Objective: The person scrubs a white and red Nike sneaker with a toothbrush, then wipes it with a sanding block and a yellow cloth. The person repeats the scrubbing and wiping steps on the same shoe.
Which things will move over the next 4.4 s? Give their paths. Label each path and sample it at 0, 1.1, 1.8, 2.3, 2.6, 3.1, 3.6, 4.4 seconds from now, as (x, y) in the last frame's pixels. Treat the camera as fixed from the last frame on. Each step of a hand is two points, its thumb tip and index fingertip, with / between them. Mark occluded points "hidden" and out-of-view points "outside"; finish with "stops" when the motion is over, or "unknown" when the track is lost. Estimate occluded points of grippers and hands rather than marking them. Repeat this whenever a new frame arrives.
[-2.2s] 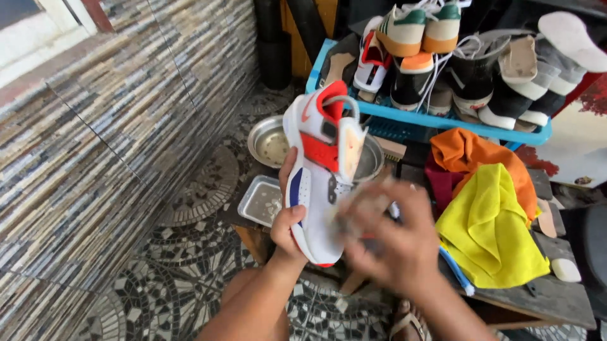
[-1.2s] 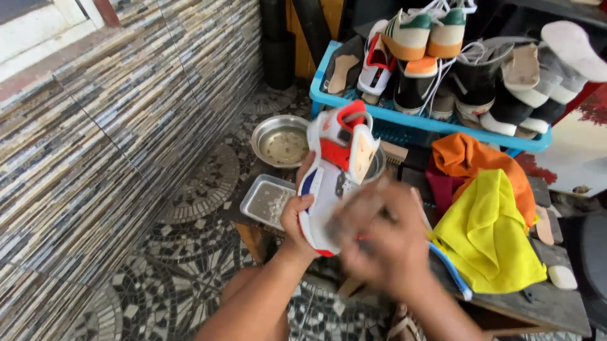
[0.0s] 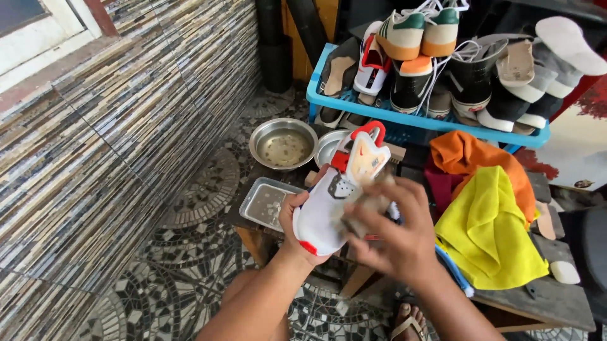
white and red Nike sneaker: (340, 188) (343, 184) (345, 185) (344, 187) (344, 187) (353, 178) (352, 185) (343, 180)
wooden block brush: (367, 208) (332, 243) (330, 243) (371, 206) (372, 204) (338, 246) (378, 201) (329, 252)
left hand: (304, 193)/(333, 167) (305, 192)/(332, 157) (312, 193)/(329, 162) (321, 200)/(333, 158) (324, 202)/(328, 157) (331, 199)/(336, 157) (340, 209)/(341, 160) (309, 195)/(325, 158)
right hand: (346, 236)/(352, 205) (314, 290)/(314, 267) (306, 280)/(307, 261) (350, 226)/(357, 199) (351, 228)/(357, 199) (321, 291)/(315, 258) (355, 220)/(364, 191) (315, 298)/(307, 279)

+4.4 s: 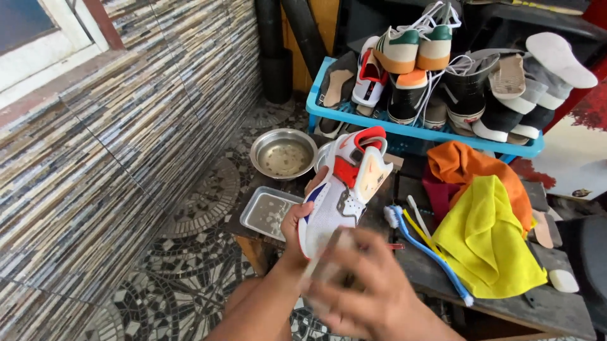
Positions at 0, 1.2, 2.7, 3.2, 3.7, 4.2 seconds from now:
wooden block brush: (328, 260) (362, 215) (335, 252) (359, 219) (332, 251) (347, 240)
right hand: (315, 306)/(307, 286) (344, 242)/(355, 213) (324, 287)/(324, 259) (350, 229)/(359, 215) (332, 286)/(330, 260) (345, 249)/(340, 252)

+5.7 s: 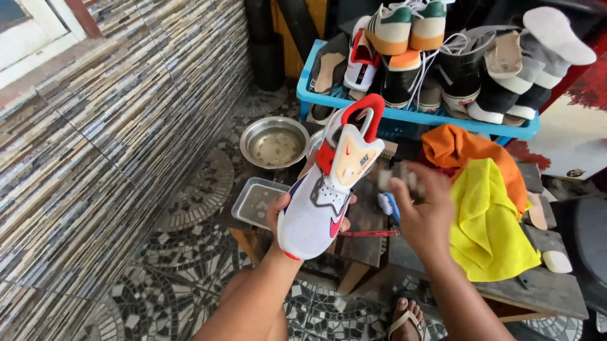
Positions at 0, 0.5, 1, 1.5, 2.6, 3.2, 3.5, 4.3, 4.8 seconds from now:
white and red Nike sneaker: (327, 180) (320, 179) (327, 180) (350, 192) (344, 184) (337, 171) (323, 170) (325, 172) (332, 178)
wooden block brush: (396, 177) (379, 192) (365, 203) stops
yellow cloth: (487, 223) (487, 223) (487, 223) (474, 228) (368, 219) (332, 247) (329, 250) (346, 256) (332, 234)
left hand: (284, 190)/(316, 153) (282, 192)/(304, 154) (292, 187)/(307, 161) (314, 192)/(340, 164) (321, 209)/(329, 162) (313, 198)/(313, 159) (310, 190)/(299, 154) (312, 199)/(302, 156) (302, 189)/(313, 161)
right hand: (391, 182)/(408, 166) (338, 216)/(346, 208) (401, 192)/(417, 183) (458, 203)/(492, 202) (357, 208)/(366, 193) (333, 262)/(334, 235) (329, 270)/(327, 241) (342, 240)/(337, 208) (352, 239)/(327, 219)

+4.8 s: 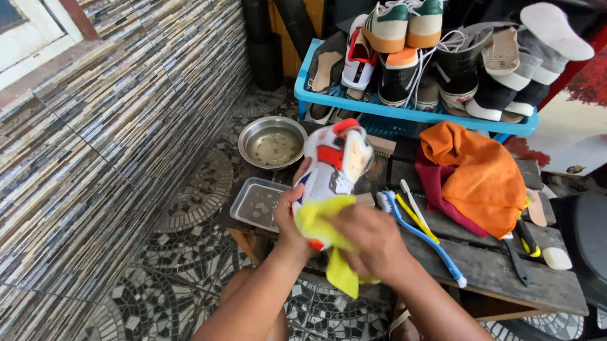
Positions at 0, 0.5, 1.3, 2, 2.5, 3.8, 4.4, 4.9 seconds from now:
white and red Nike sneaker: (331, 177) (333, 180) (332, 183) (331, 183) (329, 184) (332, 179) (309, 183) (305, 183)
yellow cloth: (330, 232) (335, 236) (338, 229) (327, 236) (341, 227) (490, 213) stops
red toothbrush: (386, 233) (386, 233) (386, 233) (386, 233) (386, 233) (386, 233) (386, 233) (350, 232)
left hand: (300, 188)/(312, 161) (309, 194)/(313, 159) (297, 187)/(327, 170) (296, 184)/(320, 170) (293, 181)/(321, 168) (295, 187)/(324, 168) (300, 210)/(315, 181) (280, 175)/(303, 162)
right hand: (352, 237)/(325, 218) (343, 241)/(327, 220) (340, 228)/(327, 215) (318, 245)/(312, 232) (343, 224)/(332, 213) (378, 192)/(356, 169) (354, 217)/(356, 204) (373, 236)/(368, 229)

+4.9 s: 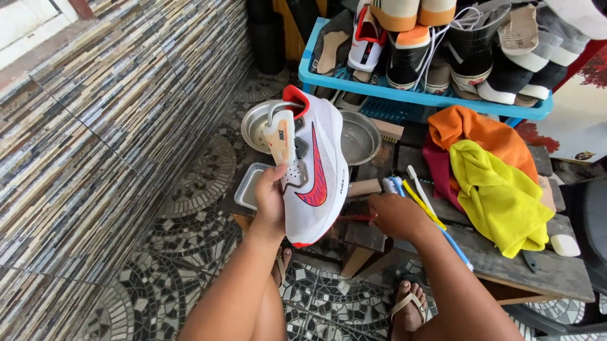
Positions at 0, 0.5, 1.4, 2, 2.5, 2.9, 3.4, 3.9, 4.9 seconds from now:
white and red Nike sneaker: (309, 168) (300, 159) (297, 156) (305, 157) (299, 155) (300, 156) (304, 157) (307, 157) (312, 168)
red toothbrush: (356, 217) (373, 164) (358, 144) (371, 140) (364, 135) (369, 147) (374, 129) (370, 144) (381, 146)
left hand: (284, 159)/(307, 146) (275, 154)/(298, 140) (283, 156)/(299, 144) (291, 154)/(309, 146) (290, 155)/(302, 146) (293, 158)/(304, 148) (294, 159)/(305, 150) (300, 161)/(311, 153) (313, 171)/(311, 148)
right hand: (378, 221)/(373, 214) (394, 174)/(394, 170) (369, 150)/(374, 151) (385, 154)/(391, 169) (381, 152)/(385, 165) (387, 158)/(392, 172) (398, 147)/(393, 164) (391, 162)/(389, 176) (422, 165)/(406, 162)

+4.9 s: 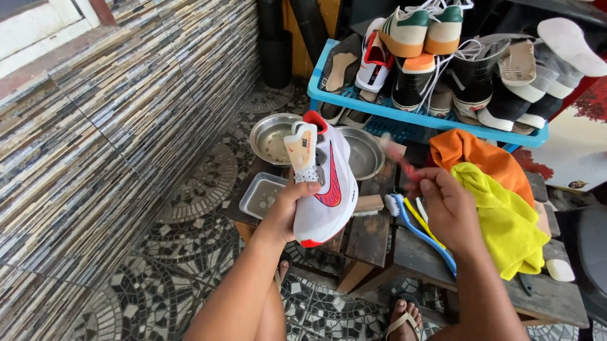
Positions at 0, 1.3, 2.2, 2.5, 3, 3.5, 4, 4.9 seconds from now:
white and red Nike sneaker: (322, 180) (344, 193) (344, 195) (344, 195) (345, 192) (342, 193) (344, 193) (349, 195)
red toothbrush: (402, 161) (360, 229) (363, 220) (355, 221) (368, 203) (360, 232) (371, 210) (382, 215)
left hand: (323, 183)/(320, 160) (343, 193)/(345, 167) (347, 187)/(354, 168) (343, 188)/(348, 164) (340, 180)/(352, 178) (336, 172)/(359, 181) (337, 180)/(354, 183) (338, 182)/(355, 187)
right hand: (426, 182)/(411, 179) (377, 222)/(377, 224) (374, 218)/(375, 220) (373, 218)/(374, 219) (389, 200)/(391, 201) (377, 224)/(381, 224) (390, 206)/(392, 205) (399, 209)/(400, 205)

